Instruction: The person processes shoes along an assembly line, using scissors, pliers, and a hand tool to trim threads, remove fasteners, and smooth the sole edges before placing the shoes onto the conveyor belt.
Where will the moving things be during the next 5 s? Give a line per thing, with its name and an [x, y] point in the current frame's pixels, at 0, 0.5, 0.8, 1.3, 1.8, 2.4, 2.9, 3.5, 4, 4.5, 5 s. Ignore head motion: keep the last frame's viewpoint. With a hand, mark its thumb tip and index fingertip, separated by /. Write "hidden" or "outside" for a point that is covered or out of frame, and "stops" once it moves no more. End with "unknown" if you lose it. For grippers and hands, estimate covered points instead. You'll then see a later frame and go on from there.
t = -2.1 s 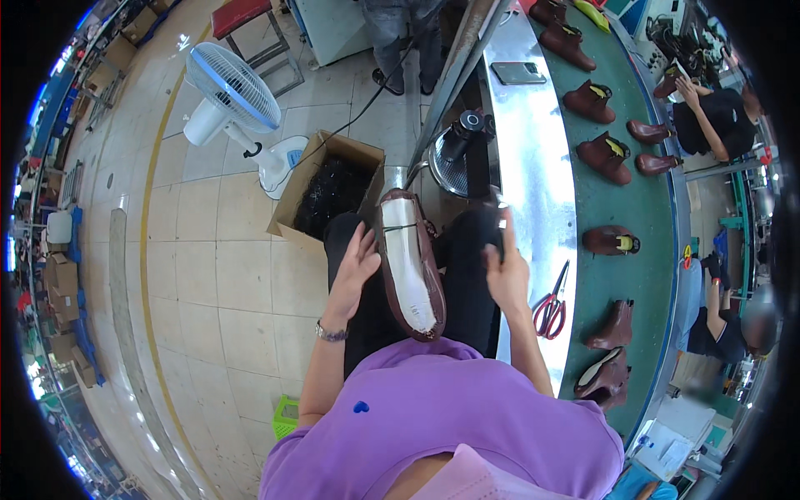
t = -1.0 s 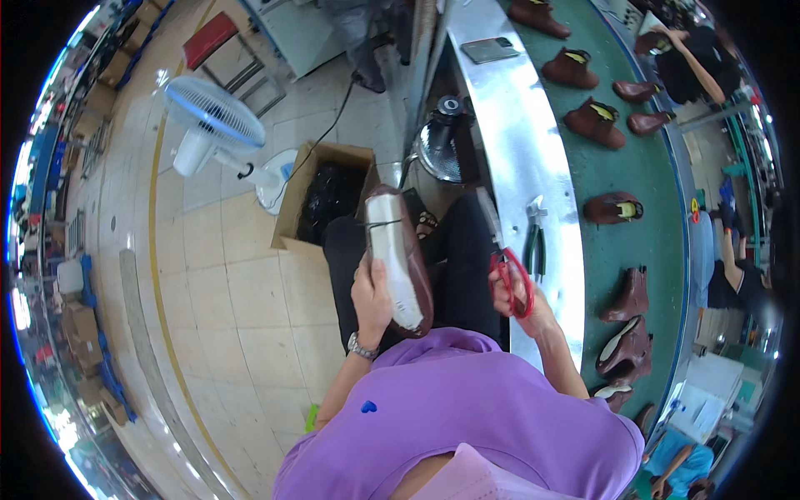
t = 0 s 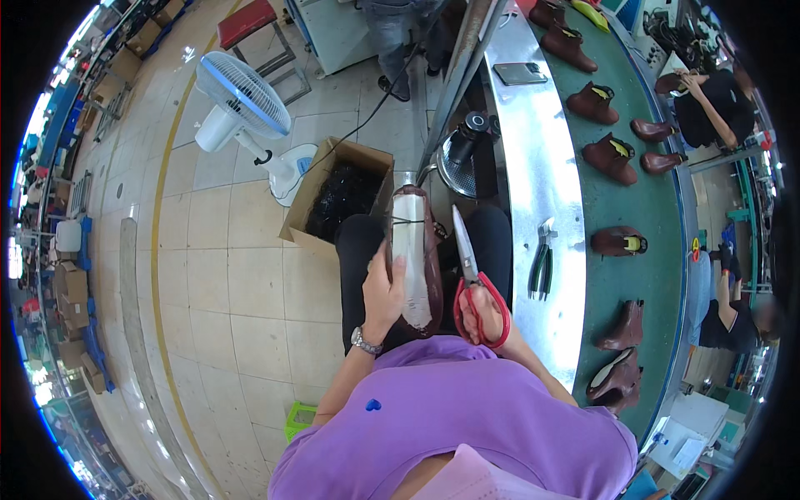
red-handled scissors: [474, 282] [452, 295] [444, 282] [495, 234] [538, 181] stops
green-handled pliers: [541, 259] [541, 259] [541, 259] [541, 259] [541, 259] [541, 271] [415, 257] [421, 258] [371, 222] [357, 247] [352, 276]
thin black band: [408, 220] [409, 220] [406, 219] [376, 214] [290, 167] hidden hidden hidden hidden hidden hidden
left hand: [400, 257]/[385, 237] [396, 215]/[394, 216] [390, 214]/[389, 216] [376, 211]/[382, 219] [298, 164]/[289, 158] [399, 253]/[381, 264] [403, 261]/[400, 263] [406, 233]/[408, 215] [416, 230]/[415, 210] [425, 248]/[415, 214] [433, 282]/[437, 271]
right hand: [476, 287]/[465, 313] [455, 296]/[436, 322] [447, 272]/[427, 309] [485, 253]/[492, 253] [537, 196]/[551, 187] [546, 254]/[542, 250] [453, 266]/[423, 241] [464, 266]/[435, 240] [439, 214]/[402, 191] [446, 236]/[403, 214] [442, 259]/[392, 250]

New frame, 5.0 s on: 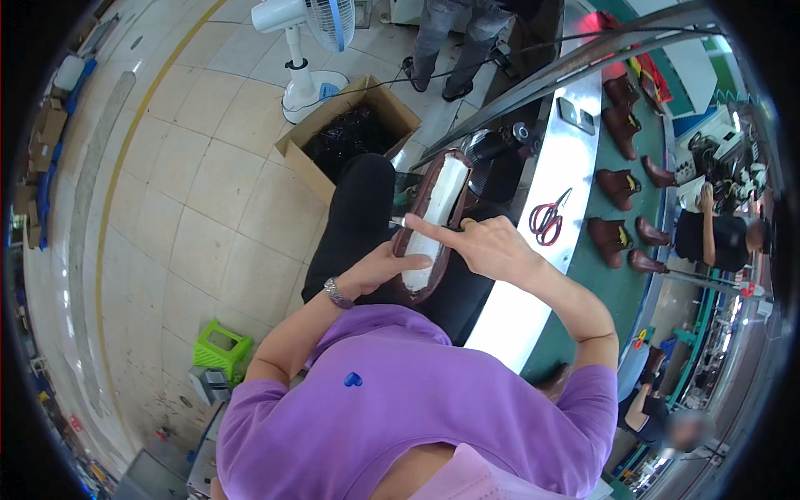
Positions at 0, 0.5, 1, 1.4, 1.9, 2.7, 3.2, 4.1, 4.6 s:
brown leather boot with white insole: [432, 225] [426, 226] [445, 214] [479, 194] [474, 194] [468, 188] [465, 187] [469, 190] [480, 189]
green-handled pliers: [406, 224] [415, 244] [509, 244] [518, 266] [520, 226] [528, 201] [535, 198] [516, 176] [506, 177]
left hand: [428, 261]/[431, 252] [420, 274]/[421, 260] [451, 301]/[448, 272] [495, 179]/[488, 172] [463, 218]/[490, 181] [472, 214]/[490, 184] [475, 207]/[490, 179] [479, 209]/[490, 182] [478, 196]/[490, 155]
right hand: [452, 244]/[414, 214] [452, 266]/[403, 241] [479, 282]/[496, 239] [491, 268]/[505, 245] [491, 235]/[502, 207] [510, 213]/[530, 178] [517, 207]/[541, 167] [508, 212]/[522, 162] [509, 211]/[515, 164]

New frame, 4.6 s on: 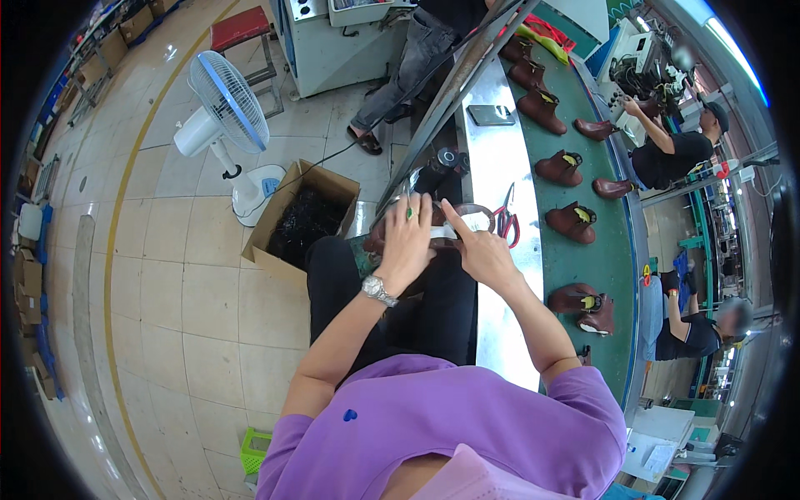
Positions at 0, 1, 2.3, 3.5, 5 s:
brown leather boot with white insole: [435, 227] [429, 222] [390, 251] [578, 262] [578, 262]
brown leather boot with white insole: [574, 299] [574, 299] [574, 299] [574, 299] [420, 286]
green-handled pliers: [445, 219] [408, 205] [501, 276] [511, 287] [511, 287]
left hand: [430, 243]/[425, 202] [403, 248]/[379, 191] [423, 307]/[394, 218] [414, 295]/[418, 260] [426, 322]/[425, 256]
right hand: [463, 245]/[450, 201] [421, 241]/[416, 194] [487, 302]/[502, 274] [557, 283]/[576, 288] [470, 238]/[484, 260]

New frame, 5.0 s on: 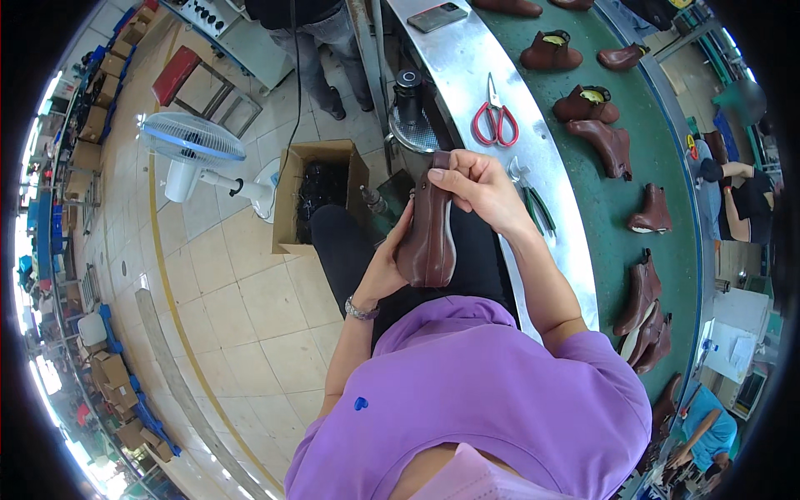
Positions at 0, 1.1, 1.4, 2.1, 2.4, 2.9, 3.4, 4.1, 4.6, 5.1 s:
brown leather boot with white insole: [428, 229] [403, 225] [410, 228] [418, 223] [415, 217] [418, 218] [419, 218] [414, 219] [401, 220] [396, 227]
green-handled pliers: [530, 196] [503, 190] [398, 190] [405, 190] [414, 196] [404, 178] [408, 181] [353, 147] [353, 147] [431, 206]
left hand: [435, 269]/[411, 200] [375, 196]/[356, 190] [364, 172]/[364, 157] [362, 165]/[367, 157] [354, 158]/[369, 157] [362, 166]/[364, 155] [363, 160]/[366, 156] [366, 168]/[362, 156] [394, 215]/[378, 193] [418, 273]/[367, 207]
right hand: [435, 171]/[462, 189] [500, 197]/[500, 177] [410, 195]/[397, 172] [415, 199]/[403, 167] [429, 211]/[407, 176] [405, 190]/[398, 158] [413, 191]/[401, 160] [393, 161]/[349, 124] [401, 162]/[361, 134] [419, 276]/[413, 218]

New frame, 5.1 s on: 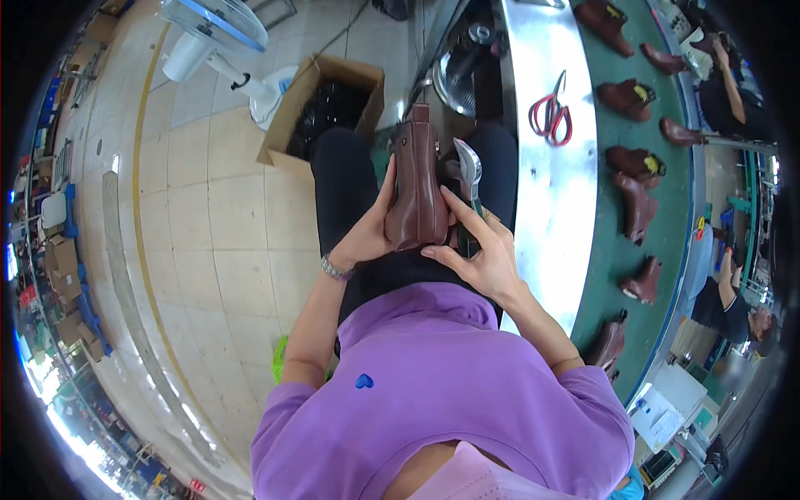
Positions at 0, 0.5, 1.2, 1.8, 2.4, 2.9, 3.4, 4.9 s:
brown leather boot with white insole: [416, 187] [421, 220] [361, 192] [395, 178] [403, 167] [400, 162] [400, 162] [409, 156]
red-handled scissors: [551, 111] [551, 111] [550, 106] [499, 163] [449, 196] [545, 114] [548, 101] [548, 101]
green-handled pliers: [471, 185] [467, 218] [515, 208] [558, 199] [558, 199] [562, 192] [564, 188] [424, 173]
thin black band: hidden hidden [337, 167] [391, 134] [397, 124] [373, 113] [250, 22] hidden
left hand: [421, 244]/[393, 154] [422, 271]/[399, 189] [330, 186]/[348, 180] [386, 149]/[389, 149] [392, 149]/[377, 135] [375, 122]/[371, 118] [247, 54]/[245, 40] [397, 145]/[410, 127]
right hand: [429, 252]/[445, 189] [438, 276]/[450, 223] [550, 130]/[565, 124] [536, 198]/[484, 203] [456, 209]/[457, 246] [538, 129]/[555, 124] [547, 192]/[573, 180] [468, 202]/[434, 157]

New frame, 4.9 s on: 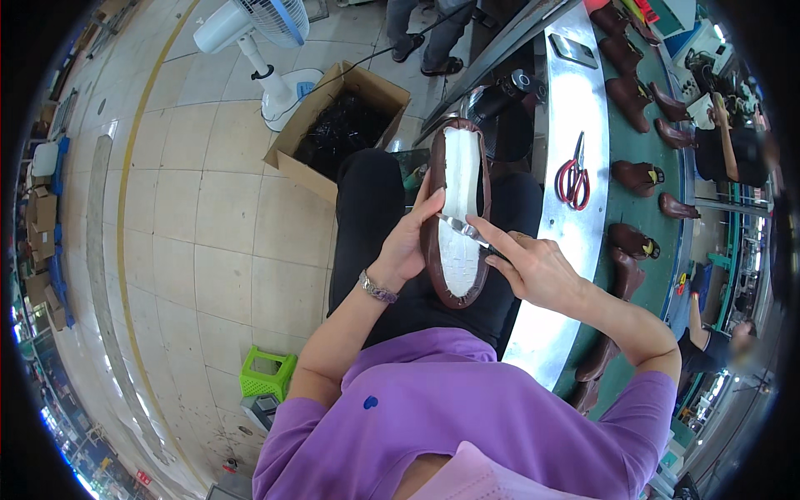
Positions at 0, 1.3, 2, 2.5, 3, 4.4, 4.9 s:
brown leather boot with white insole: [458, 212] [445, 209] [445, 205] [449, 197] [460, 191] [512, 161] [508, 148]
green-handled pliers: [469, 232] [424, 180] [412, 222] [431, 252] [462, 224] [544, 194] [551, 156]
left hand: [439, 194]/[446, 173] [439, 221]/[438, 180] [438, 260]/[436, 217] [443, 273]/[446, 262] [463, 296]/[458, 285] [485, 192]/[509, 148] [492, 182]/[507, 141]
right hand: [496, 263]/[476, 216] [487, 209]/[430, 172] [479, 240]/[419, 211] [472, 277]/[415, 257] [493, 269]/[460, 220] [527, 215]/[538, 182] [544, 178]/[550, 141]

